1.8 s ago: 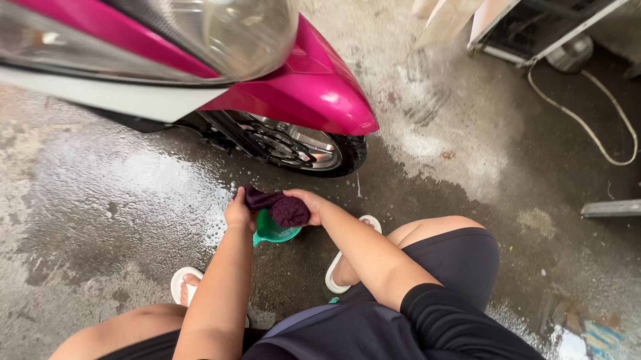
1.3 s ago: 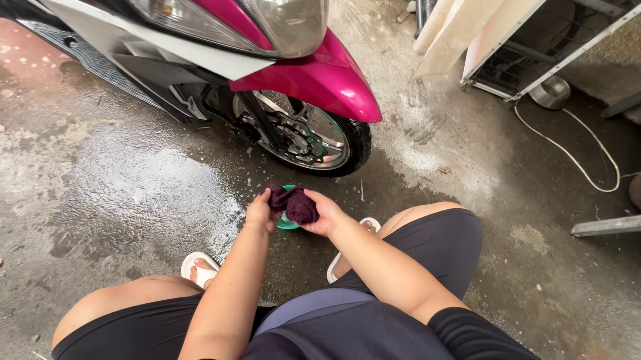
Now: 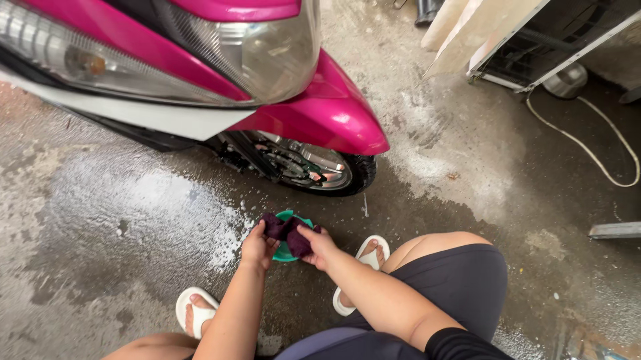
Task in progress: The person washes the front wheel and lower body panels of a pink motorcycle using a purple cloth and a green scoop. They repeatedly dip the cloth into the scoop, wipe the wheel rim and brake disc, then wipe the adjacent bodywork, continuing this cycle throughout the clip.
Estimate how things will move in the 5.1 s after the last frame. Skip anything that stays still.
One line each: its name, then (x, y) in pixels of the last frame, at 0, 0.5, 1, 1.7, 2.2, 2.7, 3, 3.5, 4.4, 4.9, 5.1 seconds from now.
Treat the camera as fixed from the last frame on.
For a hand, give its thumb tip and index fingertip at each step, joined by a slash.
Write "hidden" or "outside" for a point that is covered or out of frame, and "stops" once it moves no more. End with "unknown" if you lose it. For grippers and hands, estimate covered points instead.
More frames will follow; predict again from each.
purple cloth: (291, 234) (289, 234) (290, 235) (292, 230) (294, 216) (299, 212) (299, 210) (299, 211) (295, 209) (287, 214) (293, 224)
left hand: (261, 222)/(268, 219) (262, 221)/(267, 220) (263, 225)/(268, 223) (259, 202)/(265, 203) (274, 197)/(274, 195) (281, 197)/(281, 199) (286, 201)/(281, 187) (287, 199)/(294, 193) (271, 196)/(265, 184) (265, 222)/(267, 218) (282, 246)/(278, 228)
right hand: (300, 226)/(304, 226) (294, 229)/(299, 229) (294, 232)/(299, 231) (302, 225)/(293, 225) (304, 205)/(294, 211) (303, 205)/(303, 201) (300, 207)/(302, 199) (300, 208)/(302, 200) (295, 210)/(299, 201) (289, 212)/(284, 199) (292, 214)/(292, 206)

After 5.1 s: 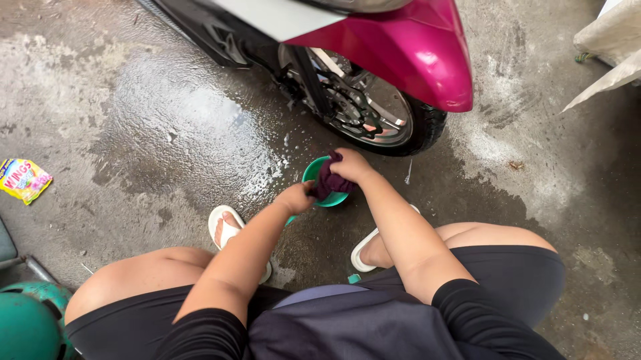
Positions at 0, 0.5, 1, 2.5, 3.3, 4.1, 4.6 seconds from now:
purple cloth: (330, 180) (326, 190) (343, 201) (353, 174) (354, 177) (348, 177) (333, 184)
green plastic scoop: (324, 185) (335, 184) (339, 201) (339, 201) (339, 201) (339, 201) (338, 193)
left hand: (313, 200)/(313, 181) (298, 215)/(299, 208) (316, 194)/(313, 170) (343, 159)/(349, 166) (343, 158)/(340, 155) (337, 155)/(344, 158) (301, 213)/(300, 198)
right hand: (332, 169)/(332, 161) (329, 201)/(330, 171) (341, 194)/(332, 186) (352, 162)/(353, 160) (355, 167)/(354, 169) (353, 164)/(342, 167) (339, 188)/(342, 180)

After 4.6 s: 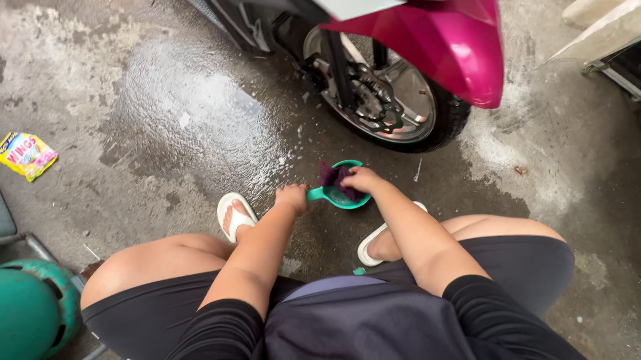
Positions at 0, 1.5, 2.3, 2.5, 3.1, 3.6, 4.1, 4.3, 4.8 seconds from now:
purple cloth: (339, 180) (315, 120) (376, 94) (363, 100) (329, 76) (330, 77) (327, 82) (310, 117) (373, 159)
green plastic scoop: (346, 187) (319, 168) stops
left hand: (306, 205)/(305, 191) (312, 108)/(335, 115) (323, 121)/(332, 126) (335, 124)/(347, 131) (307, 110)/(321, 114) (309, 115)/(321, 116) (287, 108)/(303, 109) (292, 104)/(315, 105) (371, 127)/(376, 126)
right hand: (344, 185)/(347, 178) (317, 136)/(318, 112) (369, 129)/(365, 121) (354, 120)/(353, 115) (332, 103)/(331, 94) (329, 113)/(330, 109) (314, 112)/(314, 104) (316, 120)/(309, 113) (371, 148)/(368, 134)

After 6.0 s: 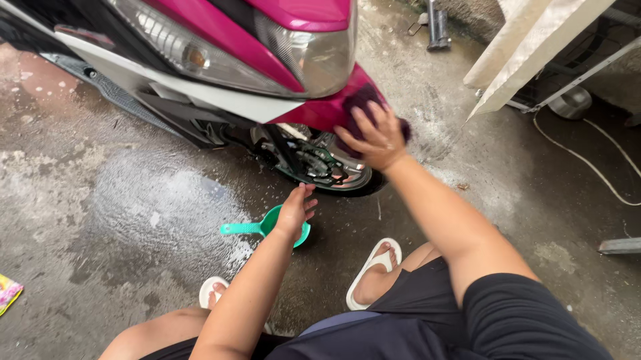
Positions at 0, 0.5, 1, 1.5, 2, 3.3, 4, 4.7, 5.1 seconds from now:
purple cloth: (369, 112) (339, 125) (371, 112) (405, 173) (300, 199) (278, 208) (257, 212) (221, 146) (169, 127)
left hand: (302, 186)/(313, 187) (299, 180)/(310, 179) (286, 182)/(297, 182) (293, 194)/(304, 196) (274, 193)/(294, 192) (257, 198)/(276, 196) (245, 196)/(252, 196) (208, 153)/(203, 144) (158, 120)/(171, 124)
right hand: (352, 137)/(337, 129) (291, 135)/(271, 119) (358, 132)/(345, 116) (402, 162)/(410, 161) (319, 175)/(298, 178) (273, 206)/(271, 194) (260, 218)/(256, 191) (263, 200)/(254, 203) (248, 171)/(242, 174)

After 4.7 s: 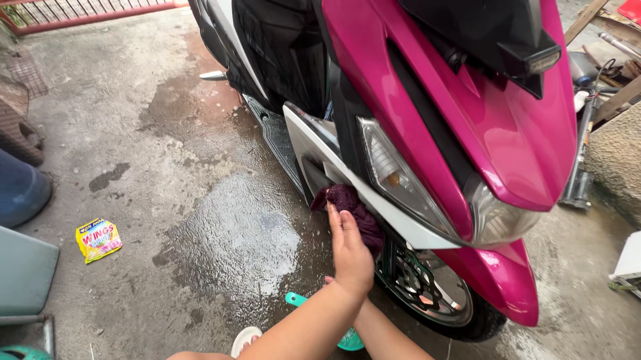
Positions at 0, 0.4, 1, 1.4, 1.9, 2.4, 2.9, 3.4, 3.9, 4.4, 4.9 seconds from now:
purple cloth: (351, 212) (300, 169) (317, 197) (318, 190) (312, 187) (339, 223) (345, 309) (343, 313) (340, 270) (369, 340) (356, 336)
green plastic scoop: (348, 335) (348, 335) (348, 335) (348, 335) (348, 335) (348, 335) (352, 303) (351, 302) (330, 256) (327, 270) (331, 250)
left hand: (341, 215)/(333, 202) (296, 161)/(301, 166) (306, 183)/(321, 185) (301, 171)/(314, 171) (302, 174)/(307, 178) (336, 205)/(338, 211) (315, 304)/(322, 281) (318, 314)/(315, 302) (300, 283)/(298, 274) (309, 286)/(299, 268) (311, 251)/(300, 237)
right hand: (341, 265)/(330, 264) (341, 232)/(332, 232) (338, 232)/(328, 236) (342, 241)/(331, 247) (350, 228)/(334, 229) (372, 248)/(356, 249) (351, 294)/(359, 285) (340, 322)/(349, 293) (350, 256)/(333, 253) (365, 310)/(353, 324) (354, 301)/(338, 321)

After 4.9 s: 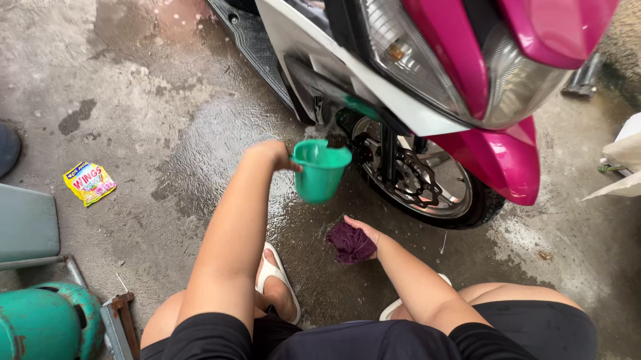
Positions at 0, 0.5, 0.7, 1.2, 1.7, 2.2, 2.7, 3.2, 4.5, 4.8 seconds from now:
purple cloth: (351, 242) (385, 222) (390, 223) (389, 245) (371, 252) (380, 243) (417, 232) (374, 251) (476, 250) (490, 228)
green plastic scoop: (319, 169) (347, 233) (377, 249) (406, 255) (388, 269) (378, 248) (379, 234) (384, 258) (526, 240) (538, 219)
left hand: (300, 172)/(286, 160) (325, 247)/(312, 233) (348, 260)/(335, 244) (369, 268)/(356, 249) (347, 275)/(343, 265) (347, 264)/(340, 253) (349, 258)/(339, 246) (346, 269)/(342, 259) (471, 235)/(470, 226) (492, 229)/(483, 220)
right hand: (347, 213)/(333, 232) (407, 198)/(375, 204) (390, 208)/(375, 207) (381, 239)/(383, 221) (368, 274)/(375, 242) (390, 229)/(390, 229) (452, 211)/(418, 209) (381, 256)/(381, 238) (487, 242)/(477, 236) (495, 233)/(487, 231)

